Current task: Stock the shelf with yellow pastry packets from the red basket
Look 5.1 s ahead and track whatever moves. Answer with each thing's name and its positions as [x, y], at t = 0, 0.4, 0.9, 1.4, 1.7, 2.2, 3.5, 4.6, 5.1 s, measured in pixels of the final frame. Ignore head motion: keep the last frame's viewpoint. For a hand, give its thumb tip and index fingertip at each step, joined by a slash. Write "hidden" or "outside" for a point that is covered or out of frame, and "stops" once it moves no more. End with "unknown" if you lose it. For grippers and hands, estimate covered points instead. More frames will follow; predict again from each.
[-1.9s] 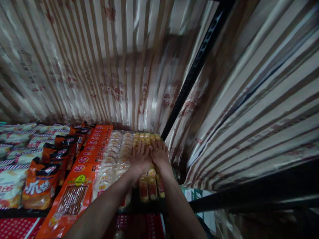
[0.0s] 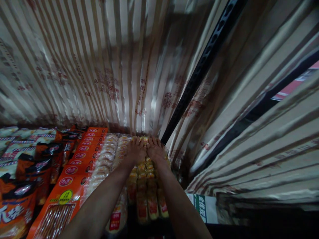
left hand: [145, 146]/[144, 141] [148, 149]/[147, 141] [153, 159]/[153, 151] [160, 170]/[156, 161] [160, 170]/[156, 159] [162, 173]/[158, 162] stops
right hand: [148, 144]/[149, 138] [154, 143]/[156, 138] [156, 154]/[155, 148] [162, 168]/[161, 161] [165, 167]/[165, 158] [173, 180]/[170, 170] [167, 163]/[168, 157] [165, 156]/[165, 153] unknown

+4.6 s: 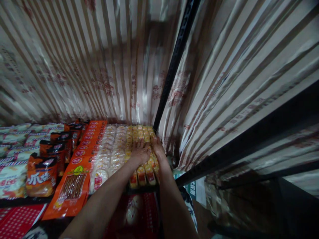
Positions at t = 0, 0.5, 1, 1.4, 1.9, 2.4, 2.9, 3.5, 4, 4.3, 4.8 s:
yellow pastry packet: [151, 175] [151, 175] [151, 175] [151, 175] [151, 175] [151, 175] [151, 175] [151, 175] [152, 178] [154, 181] [155, 183]
left hand: [150, 149]/[149, 143] [150, 150]/[148, 143] [150, 150]/[148, 143] [151, 150]/[148, 143] [150, 150]/[148, 144] [150, 150]/[148, 144] [150, 150]/[148, 144] [150, 149]/[148, 144] [152, 152]/[150, 145] [153, 150]/[151, 143] [156, 154]/[152, 145]

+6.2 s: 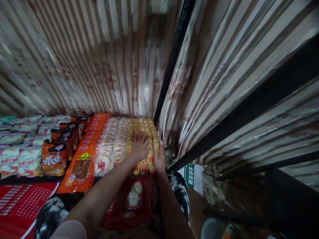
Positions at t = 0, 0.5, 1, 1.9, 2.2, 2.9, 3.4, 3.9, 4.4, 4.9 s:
yellow pastry packet: [136, 169] [136, 169] [135, 175] [135, 176] [135, 178] [135, 181] [136, 184] [139, 195] stops
yellow pastry packet: [152, 167] [152, 178] hidden hidden hidden hidden hidden hidden hidden hidden
left hand: [150, 145]/[149, 137] [149, 147]/[148, 138] [150, 151]/[148, 141] [147, 153]/[146, 142] [146, 154]/[145, 143] [145, 157]/[145, 146] [145, 163]/[144, 148] [147, 161]/[146, 149] [148, 157]/[148, 146] [145, 152]/[143, 141]

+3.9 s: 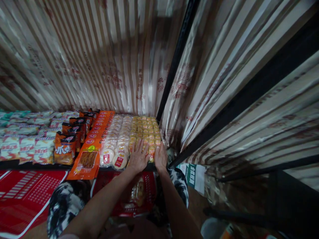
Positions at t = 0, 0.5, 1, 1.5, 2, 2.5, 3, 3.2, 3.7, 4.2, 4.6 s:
round white pastry packet: [120, 161] [120, 161] [120, 161] [118, 161] [117, 161] hidden hidden hidden [116, 182] stops
left hand: [149, 155]/[149, 144] [151, 152]/[151, 142] [148, 147]/[147, 137] [146, 145]/[144, 136] [144, 142]/[140, 134] [146, 143]/[144, 134] [148, 144]/[147, 135] [148, 139]/[146, 132] [149, 138]/[146, 131] [150, 139]/[148, 131] [150, 174]/[155, 162]
right hand: [159, 147]/[162, 142] [160, 147]/[162, 142] [161, 143]/[162, 138] [160, 143]/[161, 138] [159, 143]/[160, 139] [157, 146]/[162, 140] [156, 147]/[161, 141] [157, 146]/[161, 140] [156, 145]/[161, 139] [159, 145]/[162, 139] [159, 156]/[162, 147]

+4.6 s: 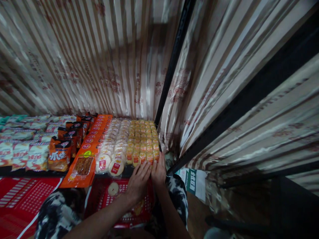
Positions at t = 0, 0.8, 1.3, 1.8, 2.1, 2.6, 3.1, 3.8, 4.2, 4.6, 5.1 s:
left hand: [147, 181]/[153, 168] [146, 178]/[152, 167] [142, 180]/[149, 169] [143, 178]/[147, 168] [138, 178]/[141, 169] [136, 174]/[138, 163] [137, 170]/[135, 157] [126, 179]/[127, 165] [115, 184]/[116, 171] stops
right hand: [156, 161]/[159, 152] [157, 158]/[160, 150] [152, 163]/[158, 153] [151, 162]/[157, 153] [151, 163]/[156, 153] [150, 163]/[154, 153] [139, 165]/[137, 155] [127, 173]/[124, 163] [119, 173]/[117, 164] stops

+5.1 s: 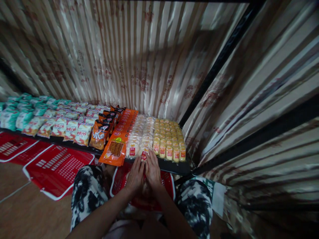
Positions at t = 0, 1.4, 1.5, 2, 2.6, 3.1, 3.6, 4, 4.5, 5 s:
left hand: [142, 172]/[145, 162] [142, 167]/[145, 158] [142, 167]/[146, 159] [139, 169]/[145, 160] [138, 154]/[137, 145] [137, 149]/[136, 140] [135, 142]/[136, 135] [136, 143]/[137, 137] [137, 142]/[138, 135] [138, 142]/[139, 135]
right hand: [148, 162]/[146, 153] [149, 161]/[147, 153] [149, 161]/[147, 153] [148, 162]/[147, 153] [142, 152]/[143, 144] [141, 147]/[141, 141] [140, 144]/[141, 138] [140, 144]/[140, 138] [141, 142]/[142, 136] [141, 141]/[142, 136]

